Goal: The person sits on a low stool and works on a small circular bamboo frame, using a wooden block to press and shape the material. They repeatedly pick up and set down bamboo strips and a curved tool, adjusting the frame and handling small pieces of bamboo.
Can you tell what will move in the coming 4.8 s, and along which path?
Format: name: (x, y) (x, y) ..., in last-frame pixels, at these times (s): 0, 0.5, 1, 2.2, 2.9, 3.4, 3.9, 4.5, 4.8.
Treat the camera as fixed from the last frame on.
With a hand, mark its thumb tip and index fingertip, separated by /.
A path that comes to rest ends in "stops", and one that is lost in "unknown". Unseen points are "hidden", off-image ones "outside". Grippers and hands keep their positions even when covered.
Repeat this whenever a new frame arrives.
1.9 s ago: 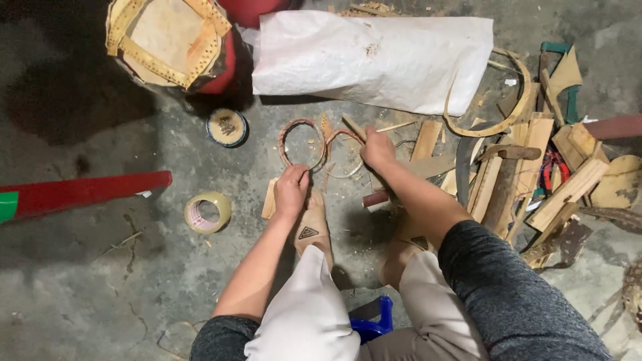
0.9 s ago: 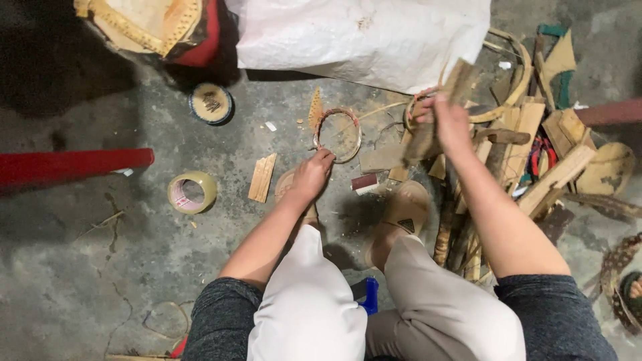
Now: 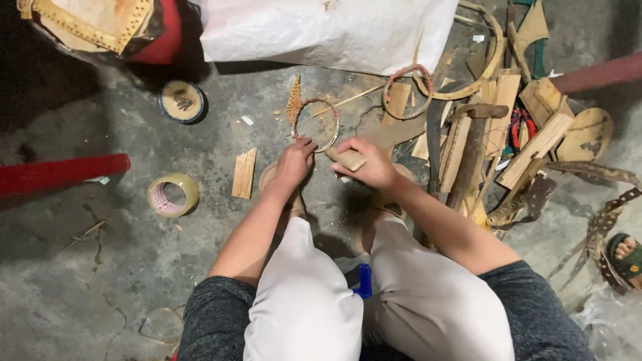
small bamboo ring with orange wrapping: (316, 125) (317, 123) (319, 124) (317, 124) (317, 124) (313, 122) (312, 125) (316, 119) (309, 113)
long flat wooden slat: (346, 158) (377, 129) (367, 138) (358, 142) (347, 143) (338, 139) (336, 139) (342, 120) (361, 91)
left hand: (310, 154)/(317, 147) (309, 155)/(315, 143) (309, 157)/(315, 146) (315, 165)/(316, 151) (318, 157)/(320, 146) (317, 151)/(318, 147) (316, 150)/(316, 150) (321, 149)/(318, 150) (317, 141)/(316, 138)
right hand: (333, 170)/(338, 151) (357, 135)/(365, 126) (354, 142)/(364, 133) (349, 150)/(348, 138) (342, 151)/(342, 137) (332, 152)/(332, 134) (328, 152)/(334, 132) (331, 124)/(343, 115) (351, 75)/(361, 80)

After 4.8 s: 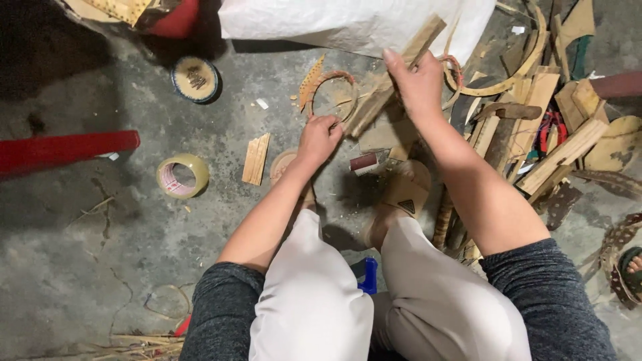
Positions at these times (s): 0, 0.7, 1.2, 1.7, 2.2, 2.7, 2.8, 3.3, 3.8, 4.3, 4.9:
small bamboo ring with orange wrapping: (333, 97) (327, 91) (332, 90) (344, 100) (339, 99) (343, 113) hidden hidden hidden hidden hidden
long flat wooden slat: (394, 77) (405, 111) (432, 56) (386, 68) (358, 67) (345, 65) (335, 66) (317, 62) (308, 63) (317, 68) (315, 86)
left hand: (339, 128)/(338, 124) (337, 124)/(337, 118) (340, 121)/(343, 113) (348, 126)/(355, 116) (356, 130)/(355, 124) (354, 134)/(353, 126) (354, 127)/(353, 123) (348, 120)/(347, 116) (344, 115)/(343, 113) (347, 123)/(346, 120) (337, 137)/(336, 134)
right hand: (385, 58)/(394, 65) (408, 72)/(390, 67) (396, 80)/(399, 100) (363, 93)/(378, 114) (354, 98)/(359, 110) (363, 94)/(358, 87) (371, 90)/(365, 79) (374, 102)/(370, 88) (359, 126)/(351, 108) (360, 132)/(352, 117) (340, 111)/(334, 97)

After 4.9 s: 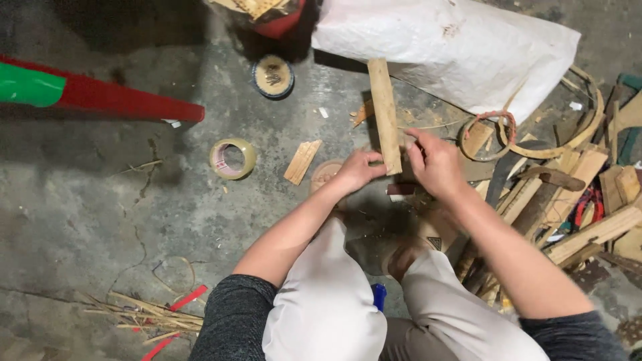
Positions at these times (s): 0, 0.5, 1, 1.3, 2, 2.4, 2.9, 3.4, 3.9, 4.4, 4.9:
long flat wooden slat: (385, 116) (340, 124) (306, 87) (321, 87) (320, 97) (374, 114) (471, 127) (466, 127) (483, 129) (481, 130) (499, 122)
left hand: (392, 167)/(389, 164) (376, 190)/(375, 188) (357, 194)/(356, 195) (361, 194)/(352, 198) (368, 177)/(368, 176) (393, 170)/(394, 166) (414, 167)/(414, 163) (409, 167)/(406, 170) (414, 172)/(414, 173) (412, 175)/(413, 174) (414, 164)/(413, 155)
right hand: (410, 144)/(407, 131) (289, 92)/(298, 92) (287, 75)/(288, 76) (287, 74)/(289, 77) (287, 91)/(287, 88) (451, 141)/(445, 130) (448, 182)/(456, 167) (448, 174)/(446, 164) (434, 172)/(431, 165) (430, 172)/(427, 167) (472, 157)/(467, 150)

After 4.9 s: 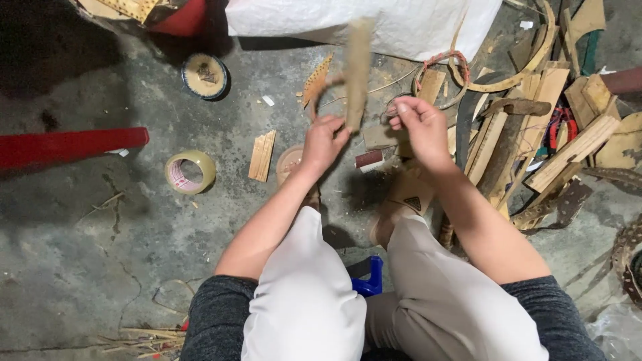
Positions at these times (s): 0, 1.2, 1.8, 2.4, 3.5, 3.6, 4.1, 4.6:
small bamboo ring with orange wrapping: (329, 100) (323, 106) (336, 92) (364, 77) (358, 85) (358, 85) (368, 101) (368, 103)
long flat wooden slat: (357, 75) (355, 126) (343, 142) stops
left hand: (351, 129)/(349, 120) (335, 145)/(335, 132) (339, 128)/(342, 125) (343, 117)/(336, 102) (342, 125)/(341, 111) (341, 127)/(341, 113) (341, 133)/(343, 125) (340, 134)/(343, 123)
right hand: (401, 107)/(395, 101) (365, 138)/(373, 138) (367, 100)/(370, 104) (384, 81)/(387, 83) (354, 114)/(350, 114) (354, 115)/(351, 115) (355, 123)/(361, 129) (352, 129)/(359, 133)

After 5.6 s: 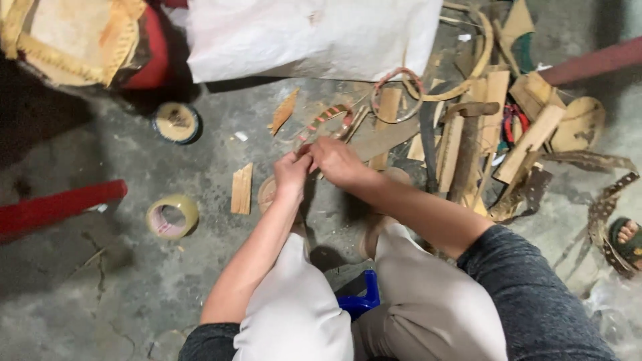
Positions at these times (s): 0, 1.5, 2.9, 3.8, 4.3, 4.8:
small bamboo ring with orange wrapping: (325, 127) (305, 103) (290, 116) (298, 117) (305, 119) (303, 119)
wooden-handled hammer: (468, 146) (466, 153) (367, 157) (360, 160) (339, 166) (342, 165)
left hand: (309, 152)/(310, 154) (307, 137)/(305, 128) (290, 144)/(288, 132) (291, 145)/(287, 133) (296, 143)/(294, 137) (295, 142)/(292, 136)
right hand: (310, 148)/(312, 153) (451, 187)/(472, 183) (380, 184)/(386, 175) (373, 184)/(368, 163) (350, 172)/(342, 161) (352, 171)/(344, 162)

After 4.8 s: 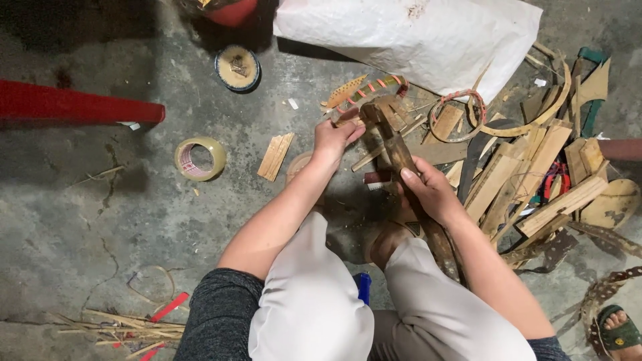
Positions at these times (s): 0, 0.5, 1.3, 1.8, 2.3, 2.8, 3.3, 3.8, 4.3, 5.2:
small bamboo ring with orange wrapping: (369, 100) (348, 84) (349, 94) (337, 104) (343, 103) (356, 115) (364, 125) (370, 96) (344, 86) (352, 96)
long flat wooden slat: (379, 148) (379, 148) (396, 137) (405, 131) (415, 128) (427, 129) (437, 111) (430, 115) (374, 165) (366, 159)
wooden-handled hammer: (401, 161) (463, 157) (522, 186) stops
left hand: (354, 121)/(350, 113) (352, 116)/(347, 106) (350, 114)/(352, 114) (337, 116)/(341, 116) (339, 115)/(345, 116) (347, 119)/(354, 122) (356, 114)/(367, 122) (364, 115)/(369, 112) (348, 117)/(348, 109) (342, 125)/(338, 110)
right hand: (407, 171)/(399, 159) (457, 176)/(471, 162) (403, 135)/(406, 123) (405, 127)/(409, 119) (421, 122)/(455, 96) (426, 133)/(437, 116) (430, 115)/(442, 97) (419, 121)/(430, 111) (371, 164)/(361, 149) (374, 135)/(378, 124)

